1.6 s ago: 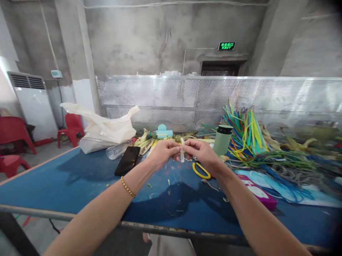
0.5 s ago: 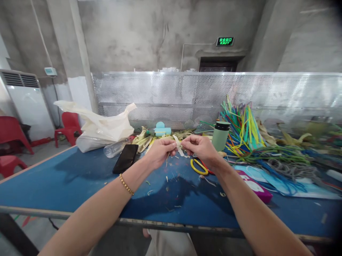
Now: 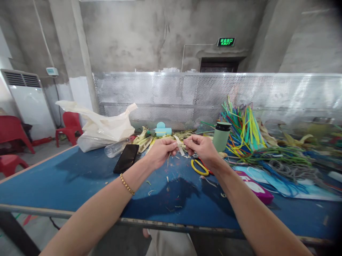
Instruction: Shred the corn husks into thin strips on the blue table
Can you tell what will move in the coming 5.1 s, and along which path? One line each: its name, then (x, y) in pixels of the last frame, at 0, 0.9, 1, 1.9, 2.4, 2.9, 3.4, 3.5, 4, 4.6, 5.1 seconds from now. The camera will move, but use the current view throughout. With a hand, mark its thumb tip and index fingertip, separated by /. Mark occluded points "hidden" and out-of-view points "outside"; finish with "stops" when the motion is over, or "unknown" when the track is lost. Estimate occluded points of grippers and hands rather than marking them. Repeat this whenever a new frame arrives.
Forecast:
pale corn husk strip: (180, 144) (177, 143) (177, 142) (177, 143) (182, 150) (182, 151) (179, 149) (179, 149) (180, 144) stops
left hand: (180, 144)/(179, 148) (177, 143)/(177, 145) (179, 144)/(178, 144) (176, 144)/(177, 145) (184, 151)/(183, 155) (187, 152)/(181, 158) (181, 148)/(179, 149) (180, 148)/(177, 148) (180, 147)/(177, 147) (182, 148)/(178, 147) (179, 143)/(176, 145)
right hand: (183, 140)/(187, 146) (176, 144)/(179, 148) (177, 144)/(180, 148) (180, 143)/(180, 146) (180, 144)/(181, 148) (180, 144)/(182, 147) (178, 145)/(179, 148) (177, 148)/(179, 148) (178, 145)/(180, 146) (178, 146)/(180, 146) (180, 142)/(181, 146)

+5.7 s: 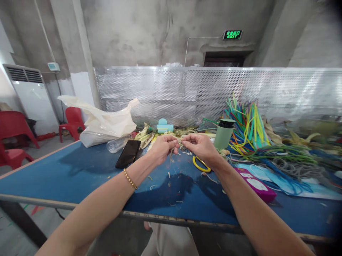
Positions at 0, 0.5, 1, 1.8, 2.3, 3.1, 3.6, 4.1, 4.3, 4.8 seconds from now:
pale corn husk strip: (180, 142) (181, 142) (182, 141) (183, 142) (186, 147) (186, 148) (183, 145) (181, 142) stops
left hand: (180, 142)/(179, 143) (179, 143)/(178, 143) (182, 142)/(181, 144) (184, 143)/(181, 147) (188, 143)/(186, 149) (189, 149)/(187, 152) (185, 144)/(183, 147) (184, 143)/(181, 143) (183, 142)/(180, 142) (184, 141)/(183, 144)
right hand: (180, 142)/(181, 142) (182, 142)/(182, 143) (185, 138)/(184, 140) (186, 139)/(186, 142) (184, 140)/(185, 143) (182, 140)/(185, 144) (184, 135)/(184, 142) (183, 141)/(182, 144) stops

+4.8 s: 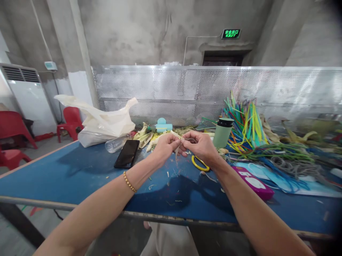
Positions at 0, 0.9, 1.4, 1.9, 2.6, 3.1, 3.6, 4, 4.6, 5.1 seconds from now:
left hand: (183, 141)/(182, 143) (184, 143)/(183, 144) (185, 142)/(180, 146) (184, 141)/(178, 147) (185, 144)/(179, 151) (187, 143)/(184, 145) (186, 146)/(183, 146) (183, 146)/(182, 150) (187, 144)/(184, 142) (187, 145)/(183, 144)

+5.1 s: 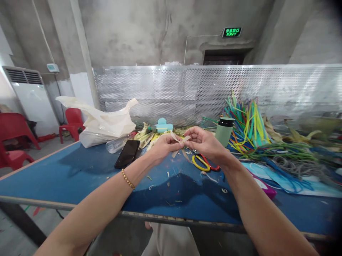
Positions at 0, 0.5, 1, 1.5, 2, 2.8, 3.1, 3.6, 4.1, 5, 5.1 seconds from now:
right hand: (183, 143)/(186, 137) (185, 144)/(189, 138) (183, 137)/(184, 139) (182, 139)/(186, 144) (184, 137)/(186, 141) (184, 137)/(185, 141) (183, 137)/(185, 140) (186, 134)/(188, 139) (182, 139)/(183, 143) (189, 131)/(187, 135) (194, 127)/(191, 134)

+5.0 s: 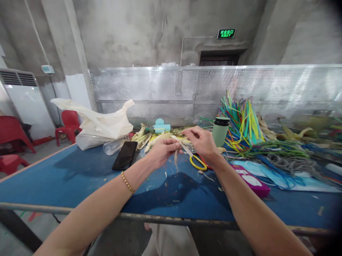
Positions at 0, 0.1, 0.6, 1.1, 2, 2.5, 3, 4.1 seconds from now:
right hand: (186, 131)/(183, 135) (190, 127)/(188, 134) (179, 141)/(178, 143) (181, 142)/(178, 144) (181, 143)/(180, 146) (179, 141)/(179, 145) (183, 134)/(183, 129) (183, 138)/(184, 142)

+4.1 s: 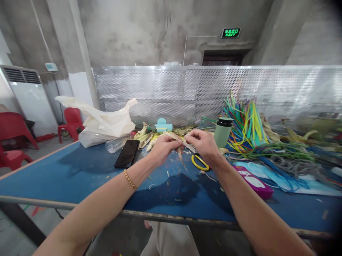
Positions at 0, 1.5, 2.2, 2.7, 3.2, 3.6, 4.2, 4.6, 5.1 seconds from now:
pale corn husk strip: (181, 142) (179, 141) (179, 141) (179, 142) (179, 143) (177, 142) (176, 140) stops
left hand: (184, 142)/(184, 144) (182, 142)/(180, 143) (182, 141)/(181, 144) (181, 142)/(180, 145) (181, 143)/(180, 142) (177, 139)/(174, 141) (178, 140)/(175, 142) (176, 138)/(174, 141) (175, 138)/(175, 137)
right hand: (185, 137)/(186, 142) (179, 141)/(180, 144) (179, 142)/(181, 145) (181, 141)/(180, 145) (181, 141)/(181, 144) (180, 138)/(183, 146) (177, 146)/(180, 151) (179, 143)/(179, 145) (180, 142)/(179, 145)

